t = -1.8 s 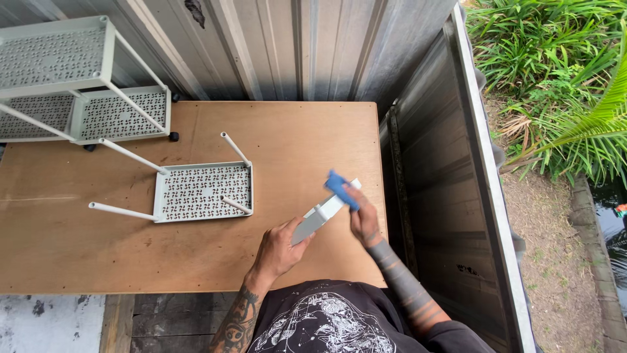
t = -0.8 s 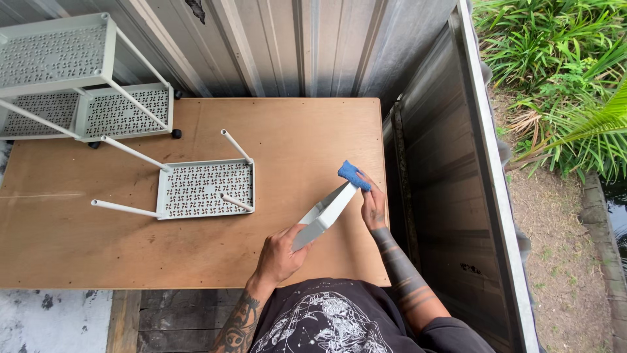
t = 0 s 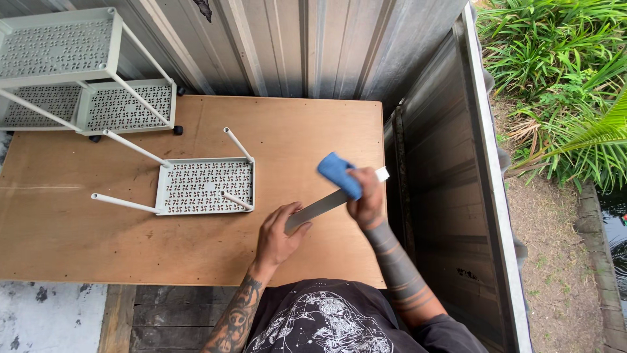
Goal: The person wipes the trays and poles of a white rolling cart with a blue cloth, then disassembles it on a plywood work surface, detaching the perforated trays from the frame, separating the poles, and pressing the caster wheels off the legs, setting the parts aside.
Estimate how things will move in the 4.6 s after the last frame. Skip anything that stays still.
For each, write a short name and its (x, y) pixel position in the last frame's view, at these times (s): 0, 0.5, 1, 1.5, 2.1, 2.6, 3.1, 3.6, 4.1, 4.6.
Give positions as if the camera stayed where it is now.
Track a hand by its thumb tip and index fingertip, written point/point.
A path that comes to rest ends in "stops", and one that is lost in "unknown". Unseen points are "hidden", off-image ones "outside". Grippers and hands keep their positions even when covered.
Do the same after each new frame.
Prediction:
blue cloth: (339, 175) (358, 169) (337, 188) (323, 210) (358, 172) (336, 190) (347, 170) (342, 163) (383, 152) (347, 188)
left hand: (307, 224)/(298, 205) (314, 219)/(312, 208) (317, 219)/(314, 210) (320, 226)/(323, 219) (323, 232)/(309, 202) (313, 224)/(310, 208) (302, 226)/(298, 213) (294, 229)/(290, 215) (297, 218)/(280, 192) (323, 221)/(321, 209)
right hand: (354, 180)/(351, 169) (364, 186)/(357, 168) (353, 202)/(345, 187) (349, 225)/(337, 212) (372, 178)/(363, 169) (348, 203)/(341, 183) (357, 182)/(351, 166) (355, 174)/(348, 160) (391, 155)/(385, 151) (358, 195)/(353, 179)

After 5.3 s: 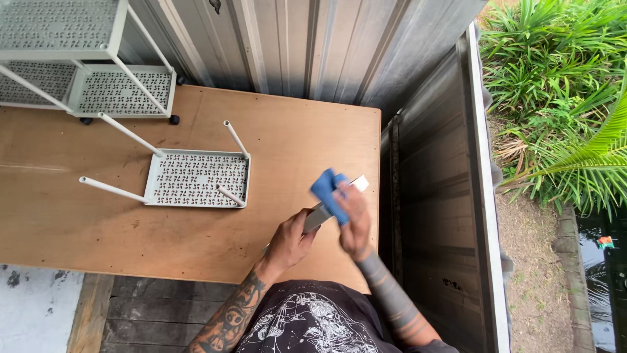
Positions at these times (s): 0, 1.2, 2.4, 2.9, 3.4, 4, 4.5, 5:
blue cloth: (330, 194) (326, 187) (311, 204) (308, 200) (320, 194) (342, 171) (329, 165) (264, 217)
white perforated tray: (321, 211) (321, 208) (318, 197) (317, 191) (310, 192) (302, 192) (274, 182) (286, 171)
left hand: (316, 223)/(314, 211) (307, 220)/(302, 206) (294, 228)/(286, 219) (296, 231)/(288, 221) (265, 211)/(271, 196) (257, 212)/(265, 193) (215, 211)/(224, 192) (217, 198)/(231, 175)
right hand: (346, 209)/(338, 193) (338, 199)/(334, 187) (325, 222)/(323, 204) (316, 218)/(316, 198) (332, 207)/(322, 193) (349, 182)/(339, 163) (323, 183)/(313, 179) (279, 230)/(268, 223)

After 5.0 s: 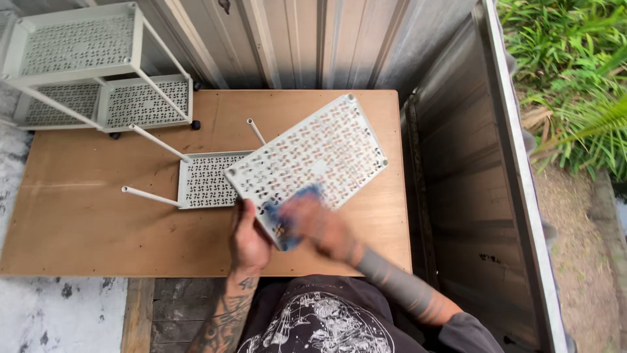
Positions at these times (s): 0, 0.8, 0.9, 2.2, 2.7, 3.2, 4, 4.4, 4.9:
blue cloth: (292, 216) (240, 154) (210, 178) (284, 221) (303, 236) (319, 220) (341, 198) stops
white perforated tray: (308, 169) (243, 198) (244, 195) (312, 171) (317, 178) (330, 208) (232, 139) (176, 124) (212, 136)
left hand: (246, 202)/(254, 178) (192, 210)/(204, 194) (193, 212)/(203, 194) (254, 202)/(261, 184) (258, 211)/(263, 194) (279, 230)/(283, 224) (118, 162)/(104, 130) (106, 149)/(89, 129) (137, 141)/(142, 122)
right hand: (308, 227)/(297, 221) (242, 181)/(232, 171) (205, 214)/(190, 209) (303, 239)/(288, 241) (316, 258)/(306, 257) (366, 200)/(366, 193) (316, 144)/(317, 112) (273, 124)/(266, 100) (277, 136)/(277, 108)

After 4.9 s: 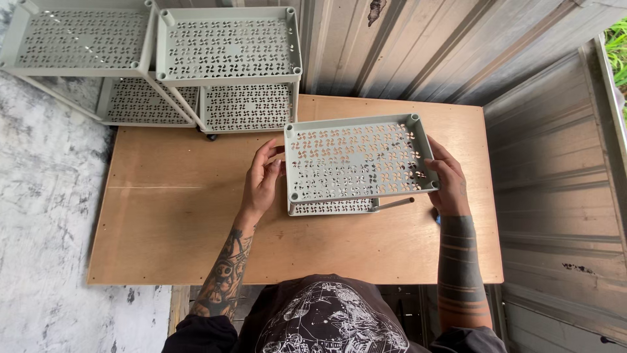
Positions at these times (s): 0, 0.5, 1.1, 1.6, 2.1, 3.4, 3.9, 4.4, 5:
white perforated tray: (359, 159) (358, 161) (360, 160) (374, 156) (365, 161) (356, 164) (358, 164) (349, 159) (361, 159)
left hand: (278, 160)/(275, 139) (283, 155)/(278, 135) (289, 150)/(289, 132) (296, 142)/(294, 133) (292, 144)/(293, 134) (299, 211)/(298, 204) (304, 210)/(300, 202) (357, 240)/(357, 235) (409, 195)/(422, 181)
right hand: (430, 164)/(423, 136) (428, 166)/(420, 139) (429, 163)/(420, 138) (442, 161)/(427, 137) (432, 163)/(420, 136) (423, 175)/(418, 142) (424, 176)/(423, 147) (422, 206)/(421, 176) (399, 201)/(399, 187)

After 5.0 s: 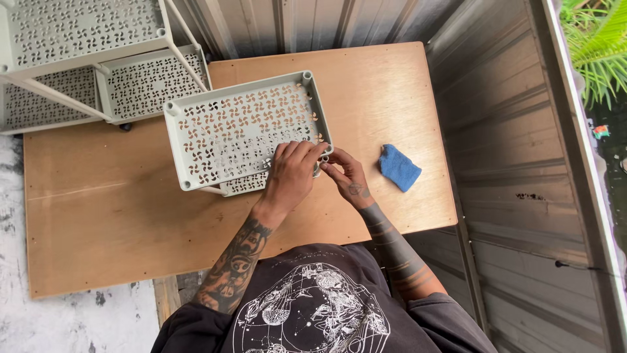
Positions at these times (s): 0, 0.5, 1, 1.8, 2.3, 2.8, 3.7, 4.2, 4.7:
white perforated tray: (250, 130) (259, 124) (253, 114) (241, 123) (239, 126) (239, 127) (244, 133) (245, 138) (238, 140)
left hand: (313, 161)/(324, 143) (317, 156)/(326, 141) (314, 152)/(317, 139) (306, 121)/(291, 81) (306, 123)/(293, 84) (304, 124)/(292, 90) (288, 136)/(285, 118) (295, 147)/(293, 130) (166, 199)/(149, 186)
right hand: (323, 166)/(322, 151) (326, 160)/(323, 152) (329, 123)/(324, 110) (290, 102)/(277, 82) (287, 102)/(278, 97) (293, 90)/(274, 93) (316, 162)/(312, 132) (318, 161)/(318, 131) (283, 174)/(278, 159)

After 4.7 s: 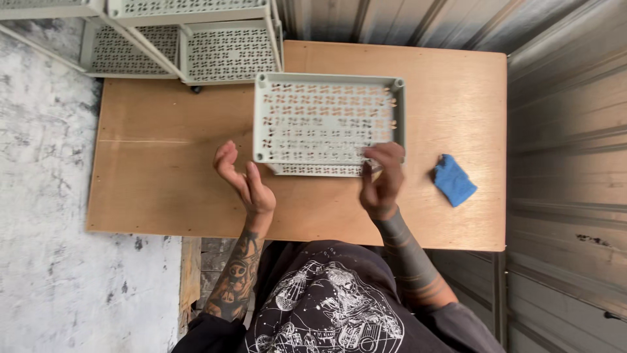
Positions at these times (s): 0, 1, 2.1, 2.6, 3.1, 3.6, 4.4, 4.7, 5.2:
white perforated tray: (329, 120) (339, 112) (333, 116) (416, 71) (551, 20) (552, 13) (565, 1) outside outside
white perforated tray with four poles: (318, 169) (318, 169) (318, 169) (386, 108) (478, 87) (486, 82) (504, 68) (538, 51) (567, 46)
left hand: (250, 164)/(234, 148) (251, 121)/(264, 110) (257, 84)/(260, 65) (368, 64)/(350, 28) outside outside outside outside (435, 9)/outside
right hand: (364, 161)/(367, 146) (289, 134)/(280, 106) (386, 86)/(430, 48) (485, 77)/(508, 42) (604, 36)/(614, 3) (586, 31)/(598, 2) (592, 16)/outside outside outside

